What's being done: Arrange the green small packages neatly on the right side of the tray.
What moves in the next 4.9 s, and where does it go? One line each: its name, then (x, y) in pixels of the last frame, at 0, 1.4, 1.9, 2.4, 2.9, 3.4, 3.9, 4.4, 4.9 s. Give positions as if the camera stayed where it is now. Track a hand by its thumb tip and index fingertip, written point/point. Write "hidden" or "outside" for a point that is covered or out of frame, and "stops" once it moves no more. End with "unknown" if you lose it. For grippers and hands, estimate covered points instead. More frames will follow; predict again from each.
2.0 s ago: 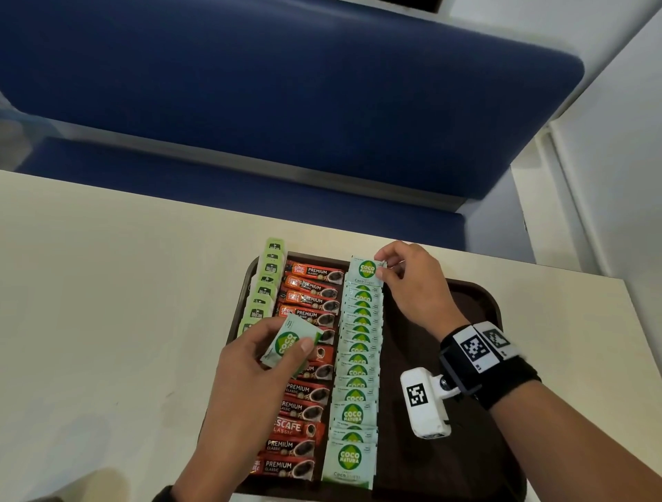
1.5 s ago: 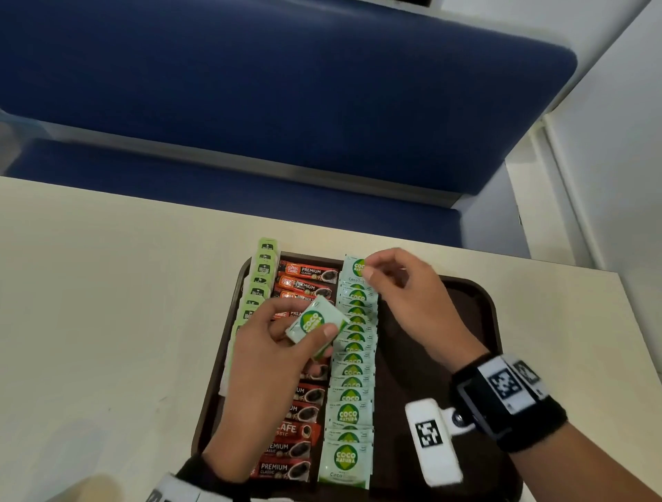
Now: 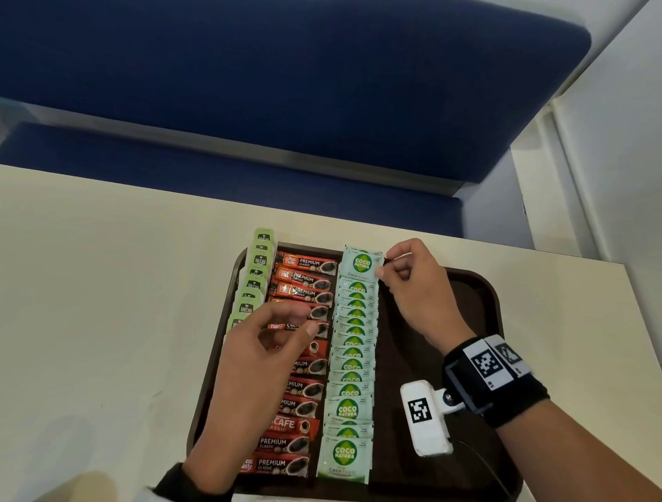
bunch of green Coco sugar packets: hidden outside outside outside outside outside (453, 474) (377, 393) (324, 337)
left hand: (314, 324)/(309, 313) outside outside outside outside outside (442, 460)/(444, 429) (394, 385)/(388, 356) (348, 333)/(335, 309)
right hand: (378, 265)/(390, 258) outside outside outside outside outside outside/(454, 482) (374, 430)/(396, 385) (408, 376)/(403, 368)

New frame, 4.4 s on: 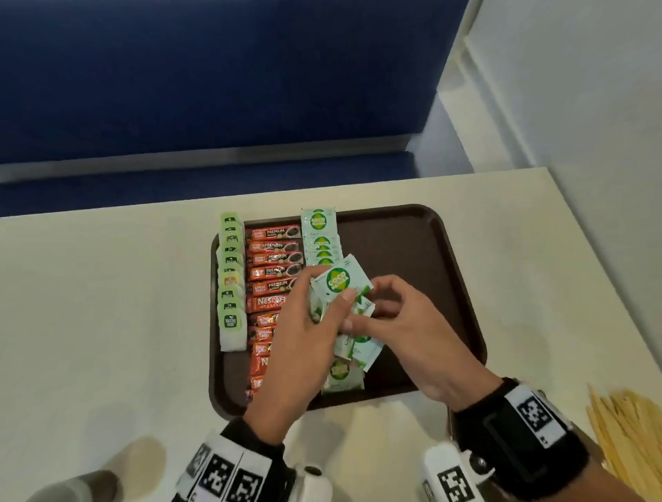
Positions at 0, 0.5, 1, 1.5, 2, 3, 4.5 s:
bunch of green Coco sugar packets: (343, 305) (289, 273) (296, 285) (286, 288) (253, 279) (241, 289) (257, 274)
green Coco sugar packet: hidden (343, 275) (340, 281) (328, 283) (341, 218) (318, 228) hidden
left hand: (347, 288)/(339, 270) (302, 259)/(289, 246) (316, 276)/(297, 261) (304, 282)/(287, 269) (266, 269)/(249, 260) (253, 280)/(235, 271) (271, 266)/(251, 256)
right hand: (343, 327)/(358, 296) (362, 284)/(360, 282) (344, 268)/(340, 272) (338, 273)/(331, 275) (357, 220)/(356, 217) (334, 222)/(339, 221) (340, 226)/(335, 224)

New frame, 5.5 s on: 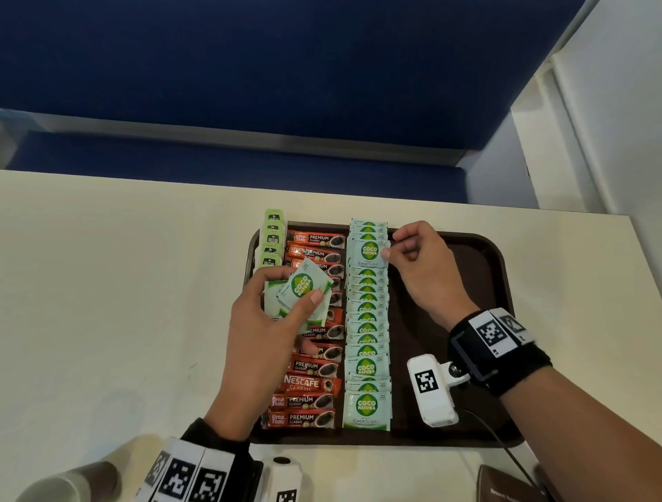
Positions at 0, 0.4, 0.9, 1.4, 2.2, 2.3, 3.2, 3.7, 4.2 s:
bunch of green Coco sugar packets: (298, 295) (312, 292) (319, 293) (314, 293) (313, 293) (320, 292) (308, 297) (304, 299) (309, 298)
green Coco sugar packet: hidden (323, 282) (359, 291) (373, 253) (367, 261) (366, 260) hidden hidden hidden
green Coco sugar packet: hidden hidden hidden hidden (324, 288) (334, 289) (377, 262) (370, 268) (366, 267)
left hand: (317, 290)/(296, 275) (338, 294)/(311, 273) (344, 294)/(328, 270) (330, 290)/(312, 269) (332, 289)/(312, 268) (342, 292)/(319, 270) (325, 284)/(314, 269) (322, 289)/(311, 273) (325, 284)/(315, 271)
right hand: (384, 247)/(396, 237) (389, 243)/(400, 238) (367, 290)/(363, 275) (390, 250)/(388, 241) (388, 252)/(392, 239) (378, 258)/(381, 249) (397, 262)/(392, 253) (388, 268)/(388, 256) (392, 266)/(398, 250)

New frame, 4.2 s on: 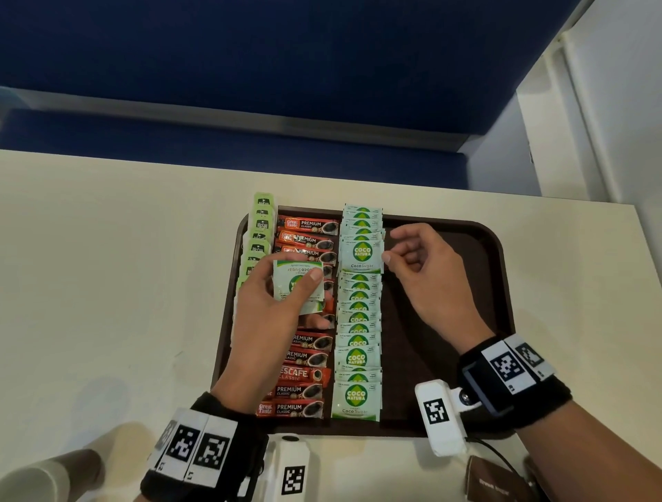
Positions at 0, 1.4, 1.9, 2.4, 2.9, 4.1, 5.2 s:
bunch of green Coco sugar packets: (298, 286) (297, 315) (290, 316) (294, 313) (306, 307) (293, 310) (308, 306)
green Coco sugar packet: hidden (388, 254) (364, 266) (362, 266) (363, 263) hidden hidden
green Coco sugar packet: hidden hidden hidden hidden (343, 295) (367, 273) hidden
left hand: (314, 272)/(305, 258) (319, 297)/(314, 287) (311, 296)/(307, 287) (305, 297)/(308, 283) (337, 300)/(319, 276) (300, 310)/(301, 282) (337, 296)/(315, 272)
right hand: (385, 254)/(392, 238) (411, 248)/(400, 238) (387, 257)/(383, 250) (387, 261)/(388, 245) (353, 301)/(354, 289) (384, 273)/(380, 264) (370, 294)/(371, 288)

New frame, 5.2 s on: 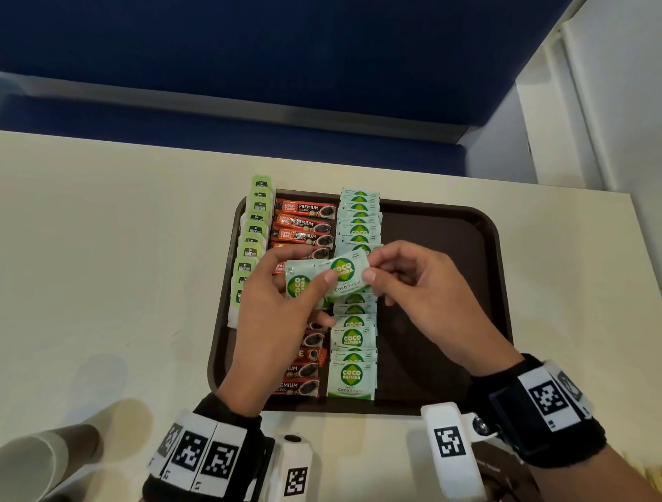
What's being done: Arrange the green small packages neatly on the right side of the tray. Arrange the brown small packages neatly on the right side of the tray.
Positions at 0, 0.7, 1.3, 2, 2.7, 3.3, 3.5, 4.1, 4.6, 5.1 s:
green Coco sugar packet: (345, 272) (358, 267) (357, 266) hidden hidden hidden hidden hidden hidden hidden
green Coco sugar packet: hidden (281, 275) (297, 271) (354, 268) (356, 275) stops
bunch of brown sugar packets: hidden hidden hidden hidden hidden hidden (557, 464) outside outside outside
left hand: (334, 274)/(312, 251) (282, 268)/(291, 253) (303, 263)/(289, 254) (332, 267)/(331, 258) (337, 271)/(334, 265) (326, 265)/(330, 261) (380, 285)/(389, 282) outside/(562, 462) outside/(524, 437) outside/(527, 489)
right hand: (366, 273)/(367, 267) (380, 265)/(380, 268) (384, 259)/(387, 260) (373, 266)/(375, 265) (375, 276)/(380, 272) (395, 279)/(401, 276) (409, 325)/(413, 322) outside outside outside

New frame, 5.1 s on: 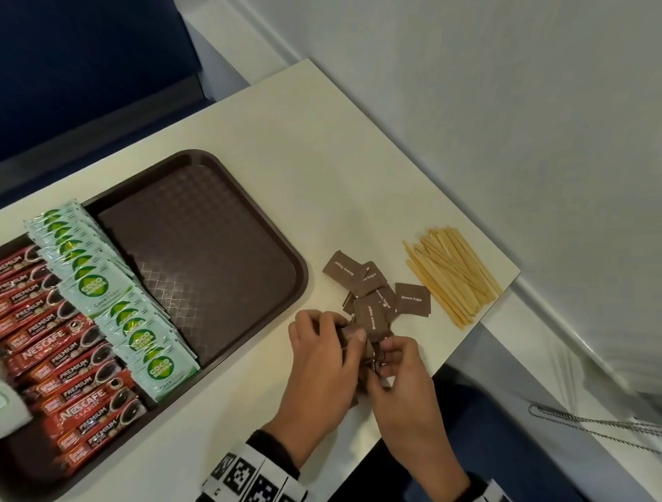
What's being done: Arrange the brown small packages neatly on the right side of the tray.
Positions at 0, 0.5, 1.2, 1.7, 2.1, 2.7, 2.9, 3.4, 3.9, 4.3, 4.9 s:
bunch of brown sugar packets: (361, 347) (351, 338) (309, 308) (219, 273) (161, 283) (123, 284) (115, 278) (3, 299) outside (2, 254) (12, 256)
brown sugar packet: hidden hidden (309, 408) (309, 408) (252, 290) (179, 233) (174, 228) (105, 192) (102, 197) (104, 199) (77, 197)
left hand: (360, 329)/(350, 322) (369, 336)/(354, 322) (322, 302)/(317, 296) (231, 254)/(229, 241) (179, 260)/(180, 243) (146, 267)/(153, 247) (135, 262)/(139, 244) (38, 286)/(41, 269) (7, 265)/(12, 250) (12, 241)/(13, 231) (26, 243)/(24, 234)
right hand: (368, 370)/(377, 348) (348, 363)/(357, 346) (333, 337)/(359, 337) (302, 417)/(313, 402) (268, 288)/(261, 278) (206, 227)/(201, 219) (197, 228)/(190, 222) (125, 185)/(118, 178) (117, 188)/(116, 173) (114, 189)/(119, 174) (82, 182)/(83, 185)

